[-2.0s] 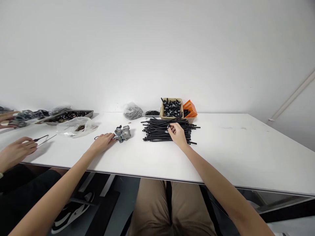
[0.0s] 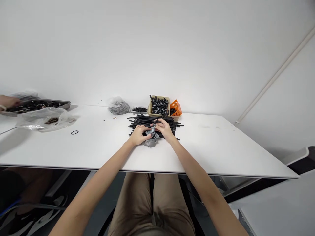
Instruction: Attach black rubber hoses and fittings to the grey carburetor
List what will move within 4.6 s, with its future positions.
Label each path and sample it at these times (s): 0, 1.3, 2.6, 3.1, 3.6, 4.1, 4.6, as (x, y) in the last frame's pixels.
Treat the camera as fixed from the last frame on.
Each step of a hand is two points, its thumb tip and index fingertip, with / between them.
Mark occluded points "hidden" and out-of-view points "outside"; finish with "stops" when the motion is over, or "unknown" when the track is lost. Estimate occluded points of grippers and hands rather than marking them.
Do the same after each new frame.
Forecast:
right hand: (154, 125)/(155, 122) (155, 128)/(153, 125) (154, 130)/(153, 127) (156, 129)/(158, 128) (155, 128)/(154, 129) (154, 131)/(152, 127) (156, 130)/(158, 128)

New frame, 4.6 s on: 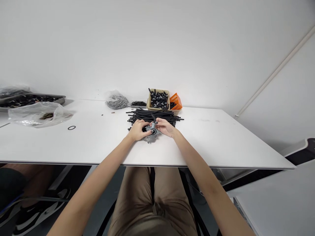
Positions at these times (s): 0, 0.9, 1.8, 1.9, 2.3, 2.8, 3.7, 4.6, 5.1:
grey metal carburetor: (152, 134) (151, 134) (152, 133) (152, 134) (152, 134) (152, 134) (151, 134) (143, 124) (136, 118)
black and silver cap fitting: (155, 121) (154, 122) (155, 122) (154, 122) (154, 122) (154, 120) (153, 122) (141, 107) (130, 103)
left hand: (151, 130)/(151, 126) (151, 130)/(151, 126) (151, 130)/(151, 126) (151, 130)/(151, 126) (151, 130)/(151, 127) (150, 130)/(151, 126) (151, 131)/(151, 126) (138, 117)/(149, 120) (131, 114)/(139, 112)
right hand: (155, 124)/(157, 123) (155, 125)/(156, 122) (154, 125)/(151, 122) (154, 125)/(152, 124) (154, 124)/(151, 124) (155, 121)/(153, 119) (154, 123)/(151, 121) (139, 112)/(137, 112) (141, 113)/(140, 113)

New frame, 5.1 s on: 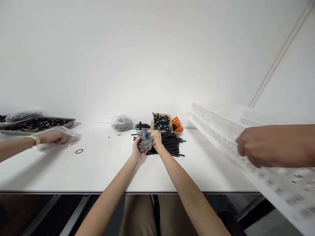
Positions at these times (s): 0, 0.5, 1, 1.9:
grey metal carburetor: (145, 140) (142, 139) (137, 139) (144, 139)
black and silver cap fitting: (140, 127) (134, 125) (129, 126) (139, 127)
black rubber hose: hidden (175, 116) (184, 125) (163, 144)
left hand: (141, 136)/(147, 135) (138, 134)/(144, 133) (133, 134)/(140, 133) (140, 136)/(144, 136)
right hand: (148, 135)/(147, 135) (175, 120)/(174, 111) (169, 125)/(166, 127) (155, 140)/(155, 142)

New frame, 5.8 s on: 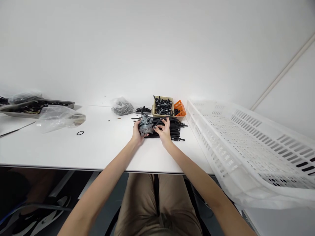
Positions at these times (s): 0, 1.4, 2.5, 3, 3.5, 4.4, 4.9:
black and silver cap fitting: (143, 111) (150, 115) hidden (146, 113) stops
black rubber hose: (158, 124) (157, 129) (150, 129) (150, 129) (153, 128) stops
left hand: (140, 120)/(145, 120) (143, 122)/(152, 129) (143, 120)/(138, 115) (145, 121)/(140, 117) (145, 121)/(142, 118) (145, 121)/(144, 119) (146, 124)/(146, 121)
right hand: (154, 126)/(165, 115) (154, 133)/(155, 114) (157, 123)/(157, 121) (153, 130)/(150, 129) (154, 129)/(153, 128) (155, 129)/(155, 130) (152, 128)/(152, 120)

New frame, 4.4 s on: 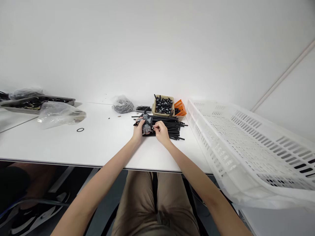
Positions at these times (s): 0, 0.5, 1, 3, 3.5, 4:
left hand: (145, 119)/(144, 118) (146, 122)/(146, 120) (147, 122)/(147, 121) (160, 140)/(163, 132) (160, 147)/(165, 137) (158, 145)/(164, 136)
right hand: (155, 128)/(154, 128) (152, 127)/(152, 119) (152, 127)/(154, 119) unknown

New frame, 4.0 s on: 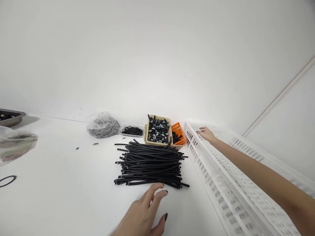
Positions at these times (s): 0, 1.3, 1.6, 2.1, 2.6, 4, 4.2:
grey metal carburetor: hidden (53, 177) (53, 177) (53, 177) (53, 177) (170, 200) (169, 193)
black and silver cap fitting: hidden hidden hidden hidden (162, 138) (171, 157) (173, 159)
left hand: (156, 212)/(167, 195) (159, 208)/(167, 199) (159, 206)/(166, 199) (102, 218)/(109, 204) (54, 187)/(29, 166) (174, 190)/(166, 192) (171, 190)/(170, 175)

